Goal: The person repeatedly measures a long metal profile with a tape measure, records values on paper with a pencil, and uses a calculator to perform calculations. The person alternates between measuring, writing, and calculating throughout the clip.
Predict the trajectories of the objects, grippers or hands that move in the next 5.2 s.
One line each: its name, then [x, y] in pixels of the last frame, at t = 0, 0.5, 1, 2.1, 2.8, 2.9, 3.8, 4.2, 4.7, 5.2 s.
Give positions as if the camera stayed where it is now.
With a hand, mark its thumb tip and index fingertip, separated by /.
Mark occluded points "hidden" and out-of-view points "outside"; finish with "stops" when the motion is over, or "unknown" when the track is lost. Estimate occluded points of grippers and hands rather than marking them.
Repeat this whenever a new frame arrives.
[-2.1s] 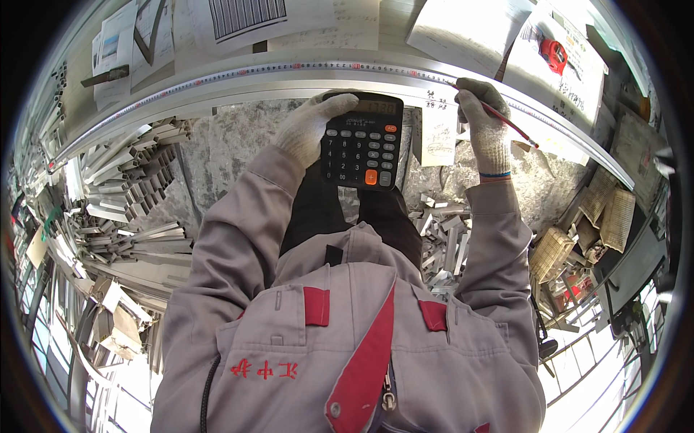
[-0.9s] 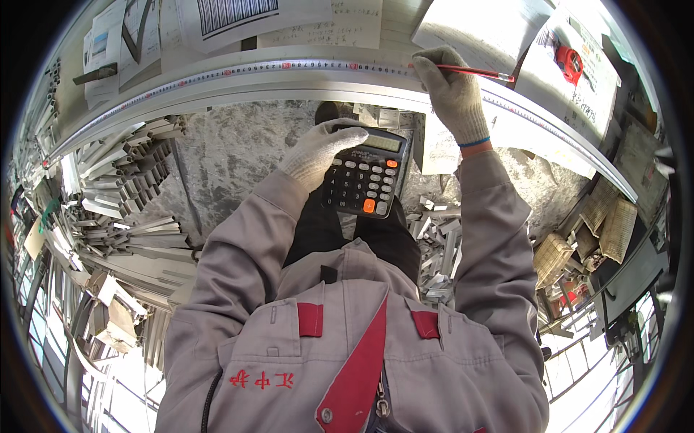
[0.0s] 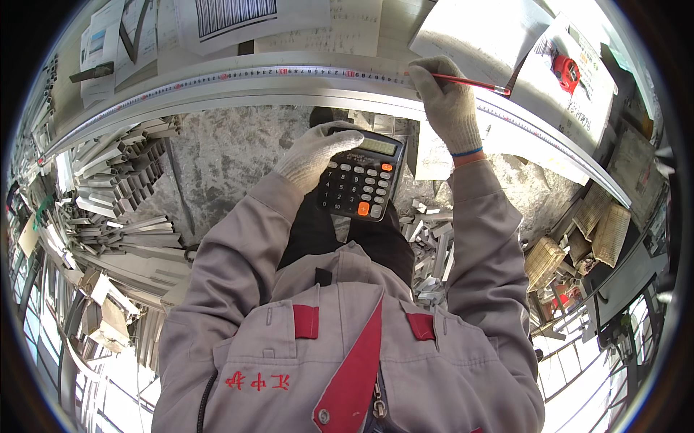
black calculator: [360, 174] [358, 171] [357, 144] [361, 142] [350, 137] [350, 138] [393, 164] [391, 159] [389, 152] [390, 153]
red pencil: [459, 80] [475, 112] [425, 186] [392, 164] [420, 182] [422, 182] [513, 127] [505, 107] [483, 86] [477, 86]
left hand: [356, 135]/[360, 129] [352, 127]/[356, 125] [342, 101]/[349, 98] [349, 101]/[352, 98] [331, 92]/[338, 90] [333, 91]/[341, 91] [387, 116]/[392, 116] [391, 113]/[390, 110] [392, 109]/[393, 106] [394, 110]/[395, 107]
right hand: [414, 69]/[412, 69] [438, 81]/[429, 71] [395, 167]/[392, 150] [346, 169]/[389, 143] [384, 169]/[383, 146] [389, 173]/[384, 149] [484, 108]/[478, 106] [472, 91]/[466, 85] [436, 80]/[435, 77] [433, 79]/[432, 78]

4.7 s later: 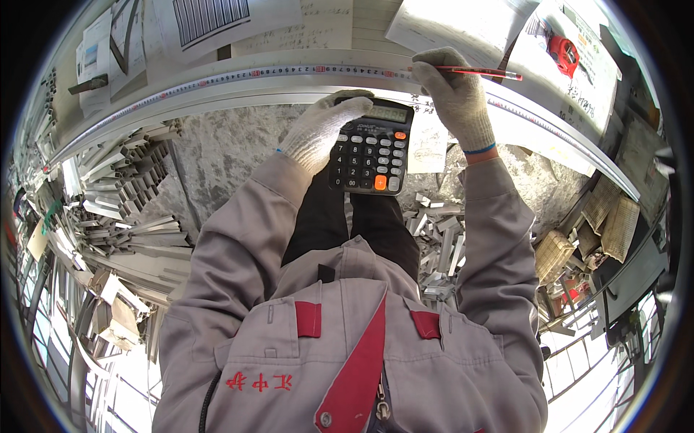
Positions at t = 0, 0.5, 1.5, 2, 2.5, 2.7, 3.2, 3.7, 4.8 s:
black calculator: [370, 146] [371, 147] [370, 156] [370, 157] [368, 160] [366, 156] [367, 140] [377, 137] [372, 130]
red pencil: [466, 70] [461, 70] [465, 71] [463, 100] [457, 102] [469, 114] [420, 185] [429, 178] [420, 180]
left hand: [368, 101]/[372, 98] [371, 101]/[376, 99] [369, 113]/[373, 112] [370, 116]/[376, 114] [369, 116]/[374, 115] [362, 115]/[365, 115] [356, 96]/[362, 93] [369, 91]/[376, 89] [352, 81]/[357, 81]
right hand: [415, 67]/[415, 65] [412, 67]/[412, 66] [416, 64]/[414, 61] [422, 78]/[421, 74] [419, 78]/[420, 74] [435, 81]/[432, 73] [395, 168]/[392, 156] [391, 159]/[400, 148] [384, 174]/[407, 134]

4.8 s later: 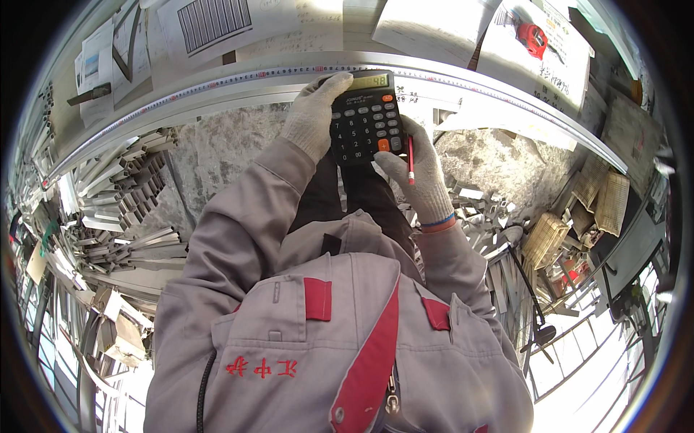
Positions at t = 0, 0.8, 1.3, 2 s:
black calculator: [365, 118] [378, 136] [399, 157] [390, 165]
red pencil: [411, 158] [490, 155] [486, 88] [456, 67]
left hand: [346, 78]/[350, 77] [372, 92]/[378, 98] [394, 116]/[400, 116] [386, 130]/[389, 127]
right hand: [379, 155]/[396, 121] [468, 127]/[462, 111] [451, 75]/[444, 72] [416, 64]/[415, 62]

